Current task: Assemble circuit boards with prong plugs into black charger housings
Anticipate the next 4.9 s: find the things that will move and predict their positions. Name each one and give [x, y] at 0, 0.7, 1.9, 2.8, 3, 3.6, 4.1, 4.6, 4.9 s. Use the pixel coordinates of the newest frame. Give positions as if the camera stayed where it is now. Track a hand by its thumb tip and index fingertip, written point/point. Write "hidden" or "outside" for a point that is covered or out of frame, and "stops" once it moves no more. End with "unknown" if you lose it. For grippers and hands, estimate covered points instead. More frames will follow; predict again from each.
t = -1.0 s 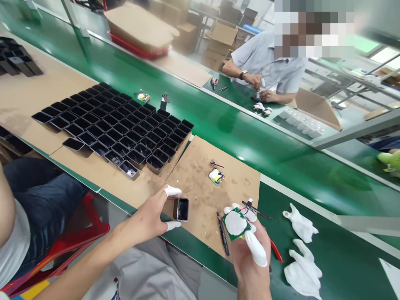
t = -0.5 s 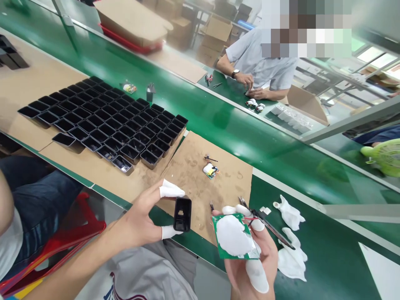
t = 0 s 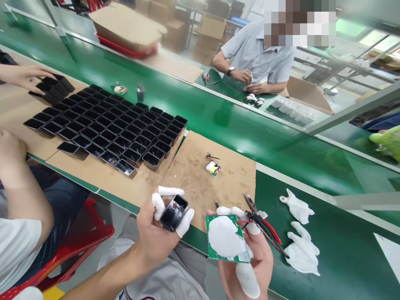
black charger housing: [174, 212] [178, 228] [175, 227] [192, 214] [190, 208] [212, 213] [211, 210] [202, 202] [196, 205]
green circuit board with prong plug: [227, 238] [197, 239] [189, 233] [199, 211] [200, 206] [209, 190] [208, 189] [211, 199] [201, 204]
left hand: [188, 209]/[164, 217] [191, 229]/[170, 228] [188, 226]/[171, 230] [204, 233]/[183, 210] [197, 219]/[187, 201] [208, 227]/[200, 199] [208, 221]/[203, 197] [193, 216]/[196, 190] [190, 213]/[196, 197]
right hand: [235, 262]/[234, 215] [190, 270]/[217, 217] [179, 257]/[193, 215] [194, 234]/[211, 204] [196, 230]/[206, 216] [220, 214]/[197, 200] [216, 215]/[199, 203] [206, 215]/[208, 207] [203, 212]/[210, 206]

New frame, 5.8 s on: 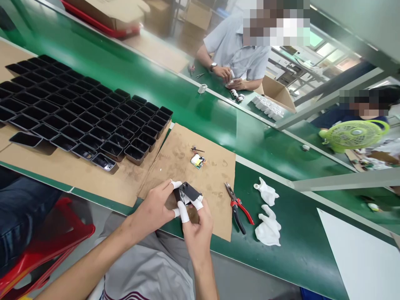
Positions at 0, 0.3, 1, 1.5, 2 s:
right hand: [182, 203]/[181, 192] [194, 206]/[206, 190] [189, 208]/[184, 197] [188, 211]/[184, 196] [186, 209]/[182, 196]

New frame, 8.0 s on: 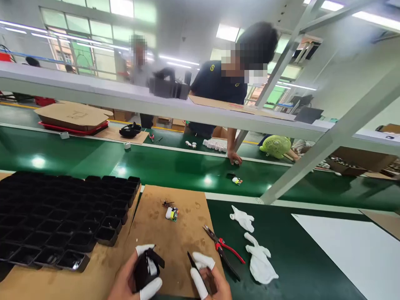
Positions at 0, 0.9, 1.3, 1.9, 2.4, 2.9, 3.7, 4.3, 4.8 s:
black charger housing: [144, 271] [139, 270] [131, 278] [137, 278] [133, 263] [151, 240] [139, 261] [155, 217] [179, 186]
green circuit board with prong plug: [152, 264] [151, 266] [146, 273] [151, 273] [172, 259] [189, 231] stops
green circuit board with prong plug: [171, 213] [171, 213] [171, 213] [171, 213] [171, 213] [171, 213] [171, 213] [184, 180] [209, 187]
red and black pliers: [221, 247] [216, 250] [187, 287] [181, 286] [208, 279] [210, 245] [206, 222] [206, 215] [206, 215]
black tweezers: [195, 267] [185, 256] stops
left hand: [159, 274]/[153, 247] [154, 285]/[148, 249] [135, 286]/[146, 252] [127, 278]/[150, 254] [131, 272]/[145, 248] [160, 249]/[158, 228] [145, 267]/[140, 247] [162, 229]/[156, 205] [184, 198]/[181, 173]
right hand: [195, 264]/[193, 256] [221, 254]/[216, 262] outside outside/[182, 294] [205, 285]/[210, 296] [208, 245]/[228, 262] [210, 225]/[211, 230] [184, 183]/[179, 179] [196, 208]/[209, 169]

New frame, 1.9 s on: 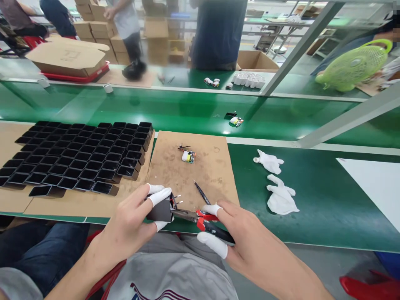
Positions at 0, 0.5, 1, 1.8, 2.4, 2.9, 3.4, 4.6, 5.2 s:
black charger housing: [160, 209] [155, 197] [172, 181] [163, 195] [172, 160] [200, 121] [197, 126] [196, 128] [202, 128]
green circuit board with prong plug: [172, 207] [193, 197] [211, 175] stops
green circuit board with prong plug: [188, 156] [188, 156] [188, 156] [188, 156] [206, 116] [250, 110] hidden [208, 118] [231, 113]
red and black pliers: [203, 221] [231, 216] [235, 189] [237, 169] stops
left hand: [151, 208]/[169, 192] [156, 203]/[166, 187] [181, 188]/[178, 171] [168, 200]/[163, 186] [180, 171]/[172, 148] [207, 137]/[202, 101] [202, 137]/[208, 101] [200, 138]/[209, 106] [206, 140]/[205, 109]
right hand: [200, 229]/[204, 224] [228, 219]/[231, 225] [233, 187]/[254, 202] [236, 171]/[236, 175] [206, 119]/[200, 118] [226, 144]/[255, 83] unknown

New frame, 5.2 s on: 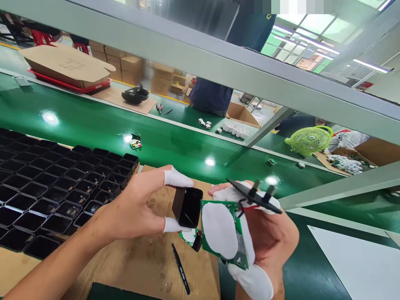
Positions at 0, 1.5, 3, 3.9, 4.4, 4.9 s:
black charger housing: [187, 207] [182, 206] outside outside outside outside
green circuit board with prong plug: [224, 231] [194, 213] outside outside [148, 282] [149, 281]
left hand: [188, 221]/[193, 188] [184, 220]/[195, 188] outside outside outside outside
right hand: [201, 268]/[235, 197] [181, 225]/[195, 192] outside outside outside/[148, 297] outside/[151, 284]

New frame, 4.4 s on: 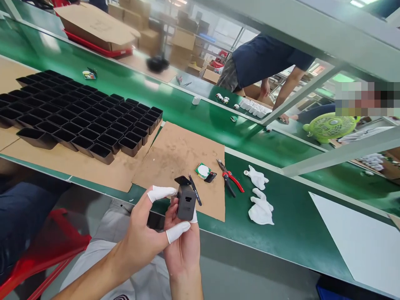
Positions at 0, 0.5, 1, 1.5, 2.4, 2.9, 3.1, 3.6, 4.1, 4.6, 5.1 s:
black charger housing: [186, 203] [177, 198] [166, 193] [164, 193] [164, 188] [167, 184] [167, 184] [165, 186] [166, 184] [170, 181] [173, 180]
green circuit board with prong plug: [182, 181] [184, 177] [167, 190] [166, 190] [168, 183] [171, 179] [170, 180] [168, 180] [169, 179] [172, 177] [175, 176]
left hand: [179, 216]/[173, 191] [168, 207]/[164, 187] [171, 204]/[167, 183] [169, 204]/[167, 185] [161, 195]/[162, 188] [169, 188]/[166, 184] [166, 190]/[166, 184] [168, 190]/[166, 185] [164, 196]/[167, 183] [164, 181]/[168, 176] [171, 174]/[171, 178]
right hand: [187, 199]/[179, 196] [188, 195]/[181, 189] [183, 188]/[184, 178] [172, 185]/[173, 177] [170, 192]/[161, 186] [173, 189]/[165, 193] [170, 191]/[164, 187] [173, 193]/[165, 192] [174, 194]/[165, 181] [175, 186]/[171, 181] [175, 189]/[169, 179]

